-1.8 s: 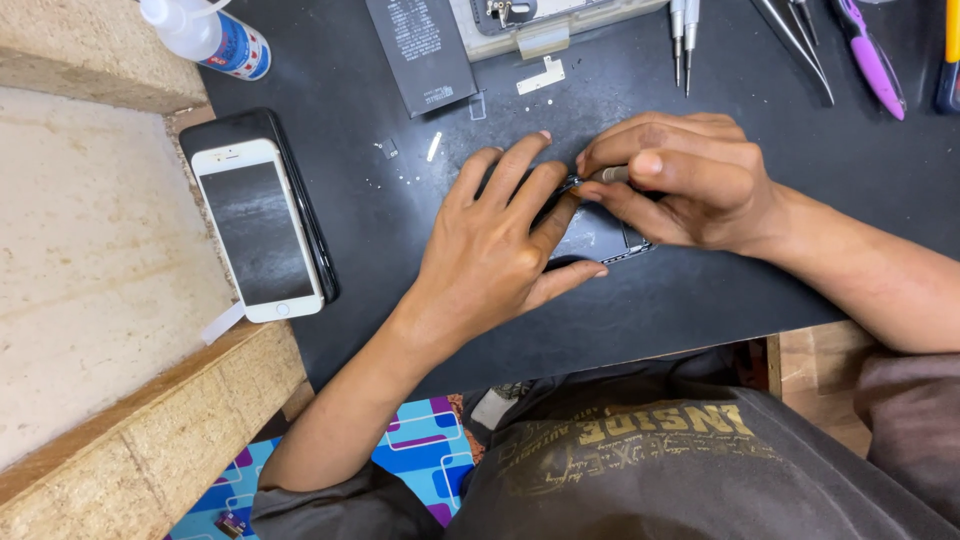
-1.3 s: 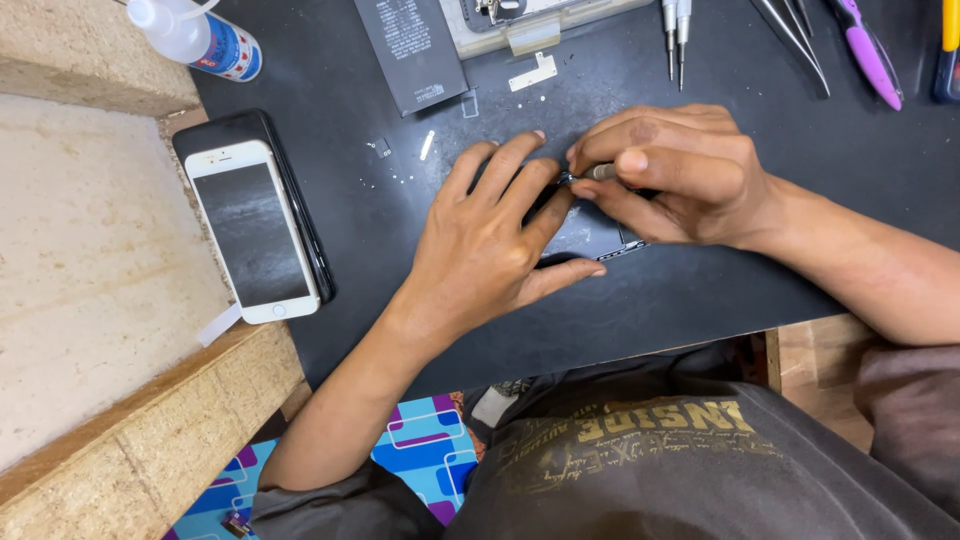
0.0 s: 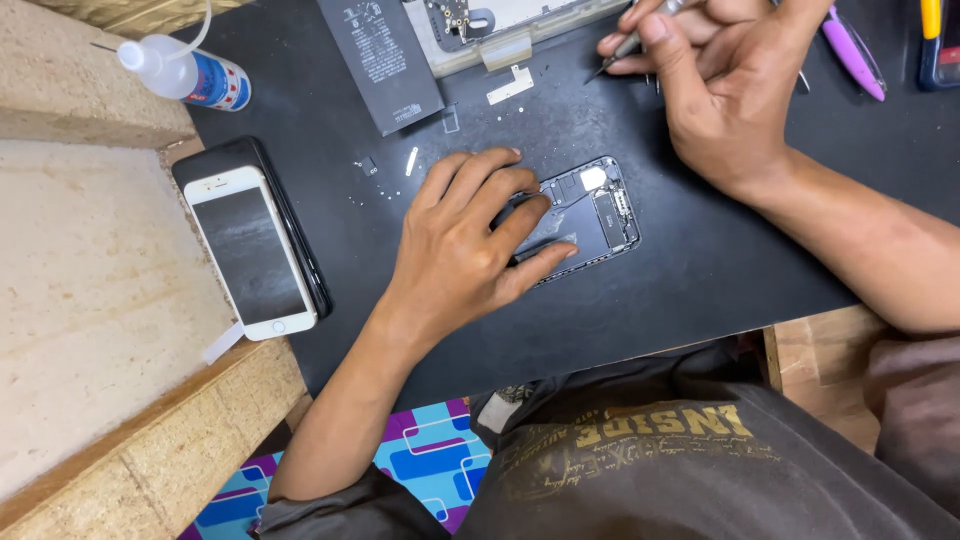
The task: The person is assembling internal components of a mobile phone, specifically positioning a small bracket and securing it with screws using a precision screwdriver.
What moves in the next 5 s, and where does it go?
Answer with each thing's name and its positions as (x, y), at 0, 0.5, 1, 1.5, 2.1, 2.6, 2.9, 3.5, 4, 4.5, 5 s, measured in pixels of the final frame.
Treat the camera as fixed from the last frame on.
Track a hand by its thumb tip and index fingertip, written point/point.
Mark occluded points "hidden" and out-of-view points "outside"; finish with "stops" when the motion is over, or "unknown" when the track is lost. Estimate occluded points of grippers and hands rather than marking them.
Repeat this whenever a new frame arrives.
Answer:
silver precision screwdriver with red cap: (648, 29) (648, 33) (649, 33) (612, 170) (601, 182) (577, 202) (574, 200) (581, 192) (570, 202) (581, 199) (681, 44)
left hand: (572, 238)/(540, 205) (571, 239)/(541, 205) (570, 241)/(540, 206) (564, 239)/(536, 204) (563, 243)/(538, 206) (562, 246)/(534, 211) (558, 241)/(534, 211) (559, 238)/(535, 214) (554, 235)/(535, 211) (556, 233)/(540, 208) (599, 254)/(582, 177)
right hand: (647, 25)/outside (643, 32)/outside (645, 32)/outside (587, 189)/(657, 142) (578, 203)/(630, 158) (559, 213)/(573, 208) (563, 209)/(565, 202) (554, 209)/(579, 181) (550, 211)/(560, 205) (560, 211)/(579, 196) (684, 22)/outside

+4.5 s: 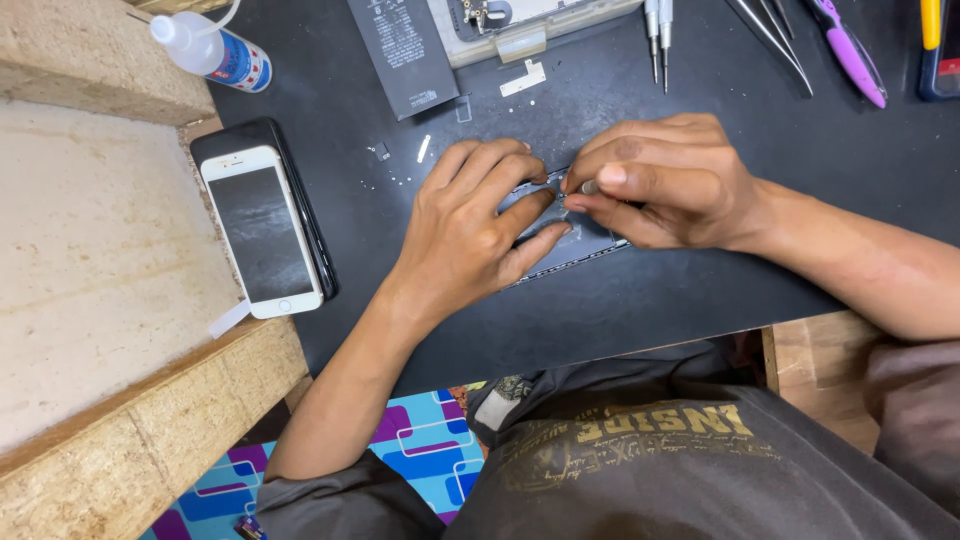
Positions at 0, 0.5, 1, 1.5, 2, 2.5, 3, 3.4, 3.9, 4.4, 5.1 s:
silver precision screwdriver with red cap: (591, 186) (696, 39) (688, 44) (673, 44) (675, 50) (642, 148) (690, 66) (730, 134) (697, 163) (692, 170) (693, 176)
left hand: (565, 221)/(550, 196) (607, 243)/(593, 166) (627, 249)/(608, 170) (583, 192)/(577, 187) (580, 185)/(572, 181) (580, 188)/(573, 178) (576, 186)/(568, 182) stops
right hand: (570, 200)/(590, 180) (700, 18)/outside (684, 28)/outside (666, 24)/(668, 25) (657, 50)/(690, 22) (612, 159)/(678, 105) (658, 79)/(734, 26) (683, 139)/(739, 118) (654, 178)/(701, 151) (645, 183)/(682, 172) (649, 193)/(682, 184)

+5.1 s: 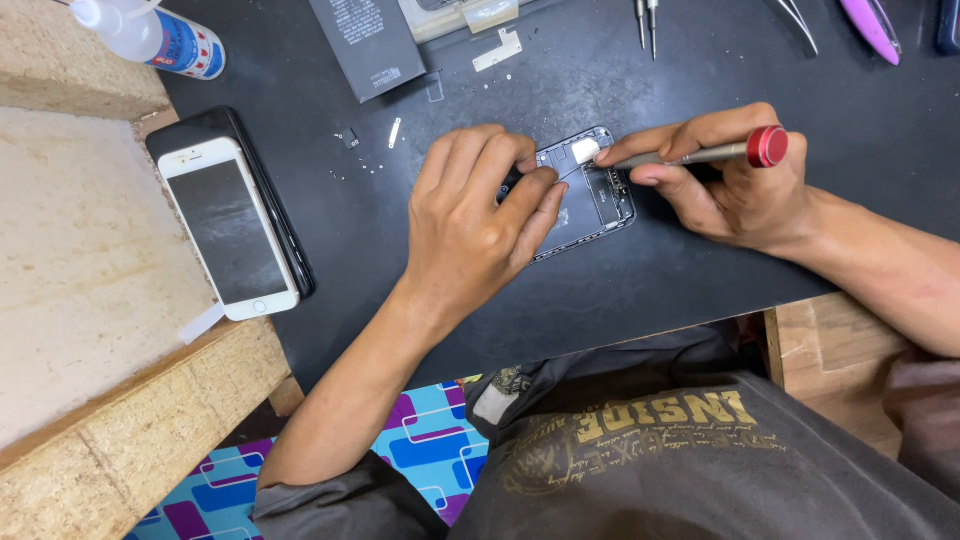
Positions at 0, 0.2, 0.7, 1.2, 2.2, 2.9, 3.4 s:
silver precision screwdriver with red cap: (682, 158) (681, 161) (677, 170) (678, 170) (670, 182) stops
left hand: (559, 180)/(549, 177) (560, 178)/(548, 179) (569, 177)/(568, 165) (573, 182)/(572, 171) (574, 185)/(574, 170) (572, 189)/(574, 170) (535, 178)/(536, 165)
right hand: (637, 178)/(671, 166) (637, 179)/(672, 151) (629, 189)/(667, 203) (628, 186)/(666, 182) (621, 203)/(658, 203) stops

